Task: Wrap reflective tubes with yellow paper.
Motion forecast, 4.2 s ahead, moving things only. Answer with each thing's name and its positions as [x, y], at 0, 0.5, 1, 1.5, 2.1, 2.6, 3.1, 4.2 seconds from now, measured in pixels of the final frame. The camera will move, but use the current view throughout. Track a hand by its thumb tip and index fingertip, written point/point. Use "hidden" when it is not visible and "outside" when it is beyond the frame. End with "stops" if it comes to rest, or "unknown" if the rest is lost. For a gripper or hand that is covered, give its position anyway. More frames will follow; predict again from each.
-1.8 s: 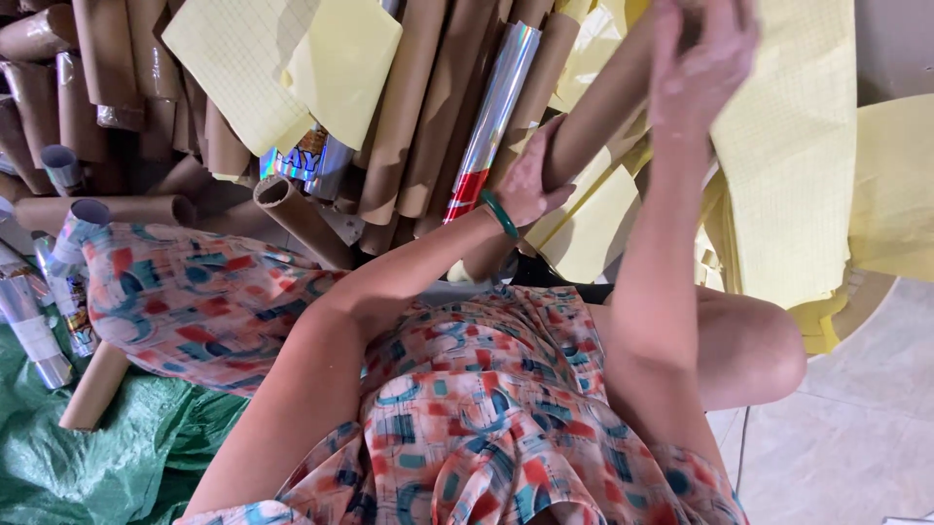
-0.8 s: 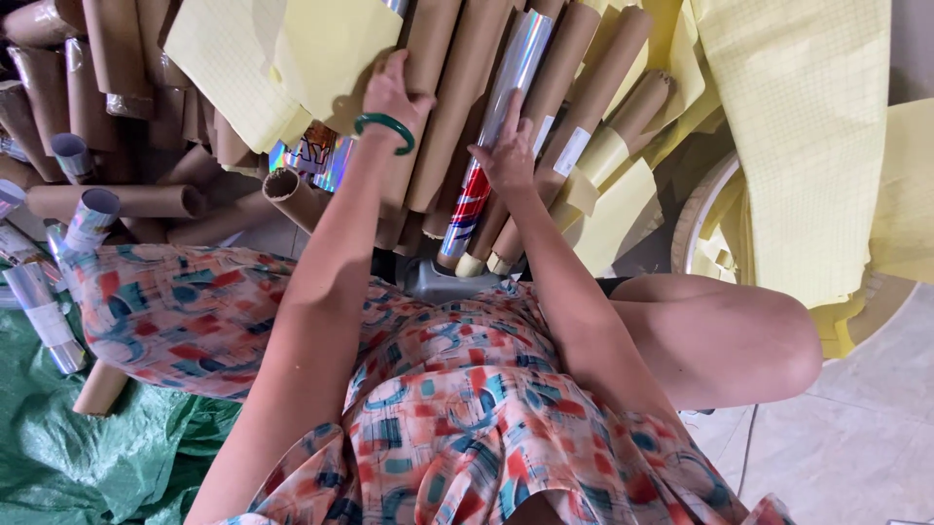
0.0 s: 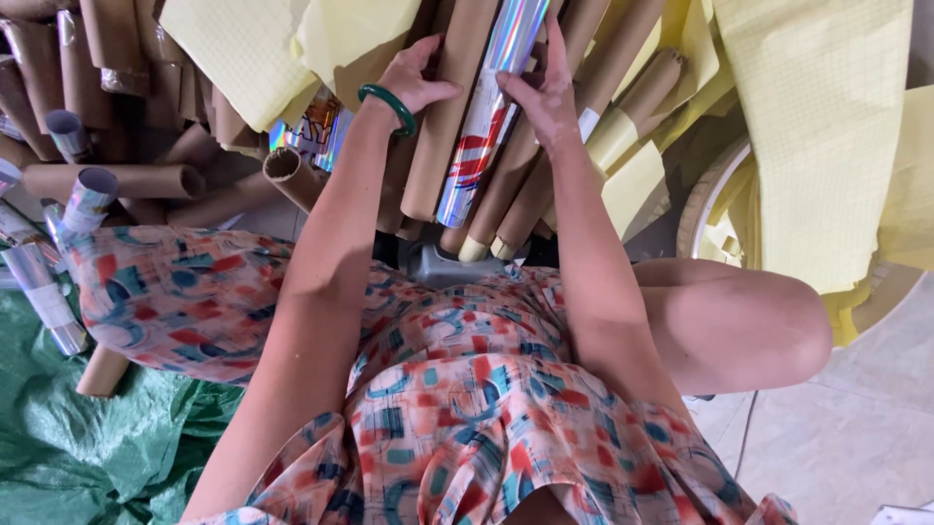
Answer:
holographic tube with red and blue print: [489, 102] [488, 96] [532, 97] [535, 93] [510, 97] stops
brown cardboard tube: [448, 102] [463, 76] stops
white paper label: [479, 106] [483, 104] [522, 107] [528, 112] [496, 52] [493, 51] [496, 51] [513, 74]
left hand: [459, 93]/[437, 36] [481, 77]/[459, 41] [525, 157]/[509, 115] [523, 156]/[497, 106] [502, 68]/[491, 54] [499, 66]/[489, 53] [501, 66]/[490, 52] [506, 68]/[502, 62]
right hand: [501, 80]/[551, 8] [510, 84]/[548, 24] [541, 69]/[532, 66] [533, 101]/[550, 87] [522, 81]/[522, 82] stops

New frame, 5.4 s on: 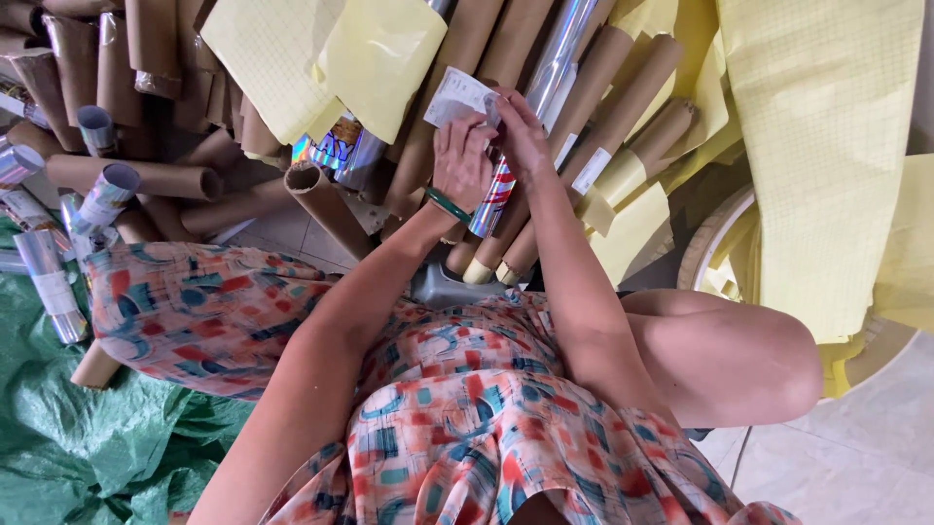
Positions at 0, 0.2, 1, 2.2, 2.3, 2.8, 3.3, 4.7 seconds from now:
holographic tube with red and blue print: [533, 114] [533, 114] [533, 114] [507, 115] [507, 117] [523, 105] [513, 109] [453, 55]
brown cardboard tube: [496, 76] [496, 76] [497, 108] [458, 85] stops
white paper label: [464, 99] [467, 103] [504, 88] [441, 94] stops
left hand: [482, 148]/[490, 128] [463, 146]/[469, 114] [481, 134]/[474, 84] [524, 108]/[512, 77] [522, 100]/[512, 74] [525, 142]/[518, 101] [511, 152]/[498, 127] outside/[457, 5]
right hand: [504, 96]/[494, 90] [494, 96]/[486, 89] [503, 94]/[524, 60] [526, 106]/[539, 90] [532, 101]/[541, 93] [593, 75]/[590, 83] [528, 108]/[537, 99] [571, 144]/[567, 148]

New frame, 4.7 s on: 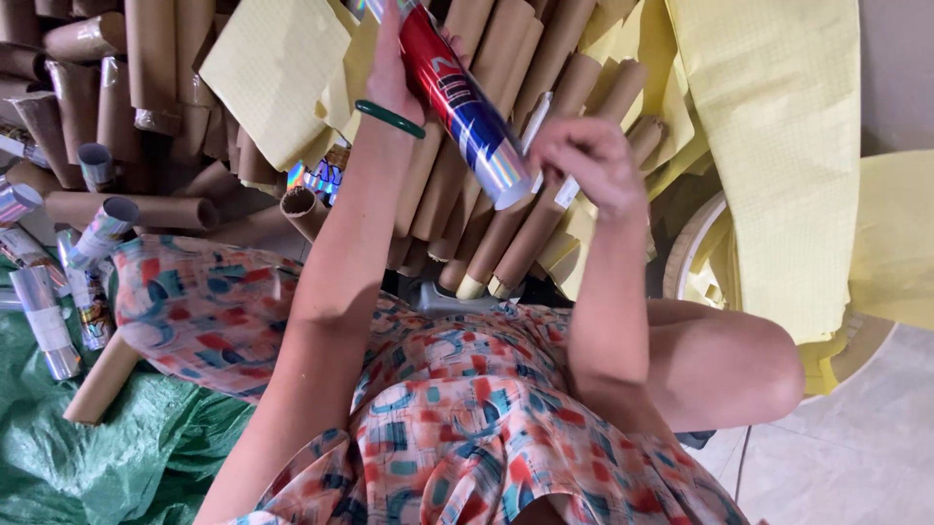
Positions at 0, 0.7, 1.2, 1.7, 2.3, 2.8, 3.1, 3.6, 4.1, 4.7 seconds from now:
holographic tube with red and blue print: [430, 70] [450, 65] [449, 61] [547, 147] [550, 168] [600, 117] [617, 79] [571, 9] [397, 39] [440, 133]
large yellow paper sheet: [572, 248] [572, 248] [572, 248] [572, 248] [640, 238] [714, 220] [904, 263] [909, 205] [479, 188] [502, 224]
left hand: [401, 6]/[432, 26] [420, 3]/[438, 6] [437, 6]/[443, 9] [566, 155]/[537, 128] [559, 189]/[533, 174] [619, 126]/[616, 102] [641, 82]/[662, 34] [612, 16]/outside [441, 84]/[419, 17] [438, 166]/[441, 109]
right hand: [547, 145]/[544, 149] [509, 220]/[512, 178] [526, 165]/[517, 162] [577, 153]/[597, 143] [572, 177]/[612, 150] [645, 135]/[651, 135] [710, 89]/[714, 75] [881, 15]/[889, 5] [583, 102]/[594, 93] [656, 153]/[659, 139]

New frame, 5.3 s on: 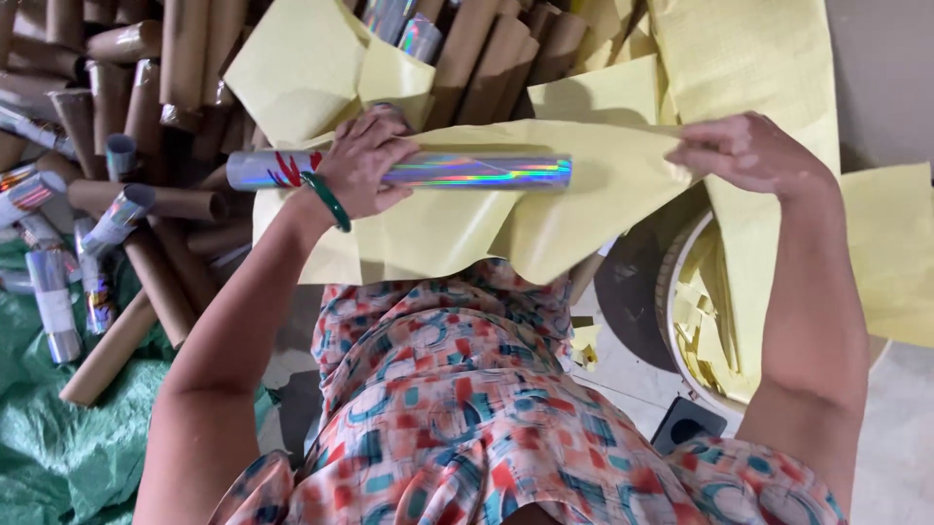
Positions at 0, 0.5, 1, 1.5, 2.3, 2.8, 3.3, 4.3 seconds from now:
holographic tube with red and blue print: [401, 171] [416, 186] [414, 197] [416, 168] [431, 172] [457, 218] [451, 221] [471, 214]
large yellow paper sheet: [467, 204] [457, 229] [453, 225] [468, 194] [424, 196] [453, 188] [457, 182] [472, 174]
folded yellow paper scrap: [598, 96] [621, 77] [640, 203] [644, 206] [663, 159] stops
left hand: [409, 191]/[415, 144] [432, 209]/[437, 164] [425, 215]/[428, 176] [411, 193]/[400, 152] [431, 185]/[436, 149] [466, 228]/[477, 183] [455, 237]/[472, 189] [367, 237]/[397, 176]
right hand: [677, 169]/[680, 158] [652, 170]/[658, 160] [605, 142]/[598, 148] [609, 231]/[595, 201] [580, 186]/[590, 151] [617, 175]/[614, 163] [623, 173]/[620, 160] [546, 244]/[540, 233]

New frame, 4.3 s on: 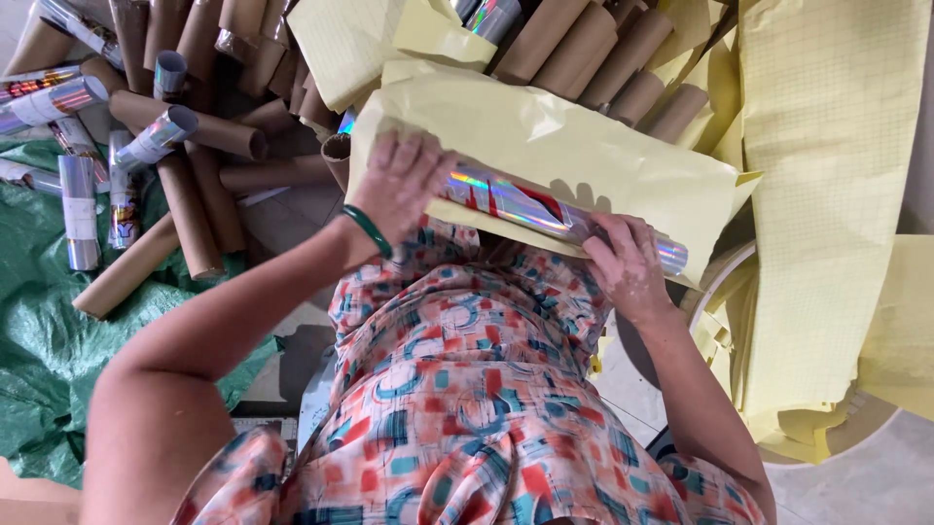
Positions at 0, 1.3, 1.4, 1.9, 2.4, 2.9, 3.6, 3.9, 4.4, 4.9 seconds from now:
large yellow paper sheet: [537, 168] [511, 170] [507, 172] [507, 179] [514, 189] [510, 203] [509, 224] [506, 216] [460, 98] [544, 95]
left hand: [411, 205]/[459, 150] [335, 107]/[333, 98] [365, 104]/[369, 95] [463, 203]/[494, 161] [474, 201]/[503, 180] [442, 240]/[421, 184] [434, 248]/[431, 195] [446, 226]/[435, 191] [535, 222]/[523, 178] [573, 124]/[555, 93]
right hand: [593, 258]/[591, 246] [583, 253]/[586, 244] [584, 251]/[586, 239] [583, 226]/[601, 210] [573, 242]/[589, 200] [580, 259]/[585, 209] [579, 272]/[588, 220] [569, 264]/[569, 206] [555, 229]/[572, 188] [538, 195]/[584, 169]

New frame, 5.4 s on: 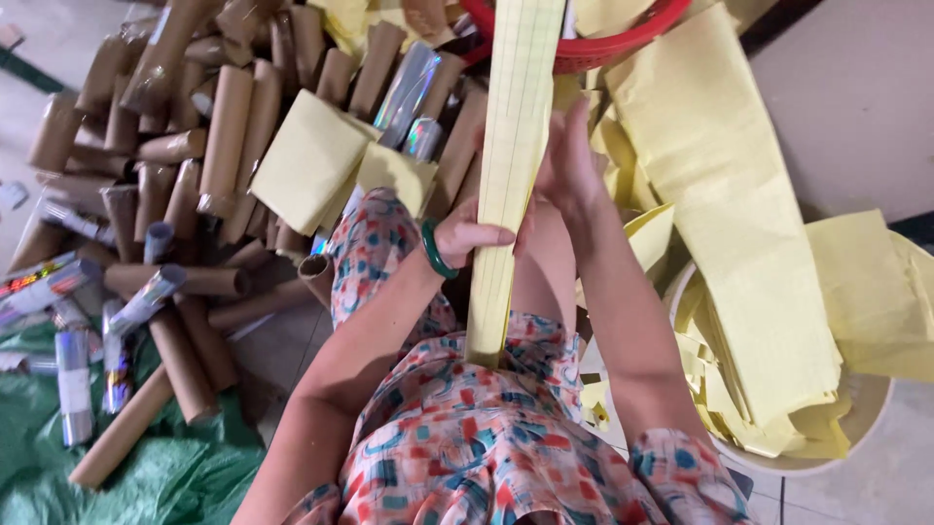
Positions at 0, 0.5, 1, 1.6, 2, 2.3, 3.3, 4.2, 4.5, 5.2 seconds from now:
brown cardboard tube with label and yellow end: hidden hidden hidden hidden [557, 220] [557, 220] [557, 220] [545, 267] [574, 238] [572, 262]
large yellow paper sheet: [511, 153] [559, 131] [539, 101] [519, 131] [462, 150] [460, 171] [465, 192] [495, 174] [476, 162] [437, 169]
left hand: [508, 237]/[531, 209] [512, 256]/[545, 237] [502, 235]/[534, 219] [509, 214]/[522, 189] [465, 91]/[471, 93] [452, 101]/[462, 104] [458, 156]/[462, 154] [520, 189]/[475, 159] [498, 154]/[443, 123] [460, 150]/[429, 116]
right hand: [594, 89]/[497, 114] outside outside outside [479, 224]/[490, 179] [495, 239]/[490, 206] [547, 259]/[564, 247] [531, 264]/[570, 252] [555, 247]/[586, 231] [526, 248]/[540, 226]

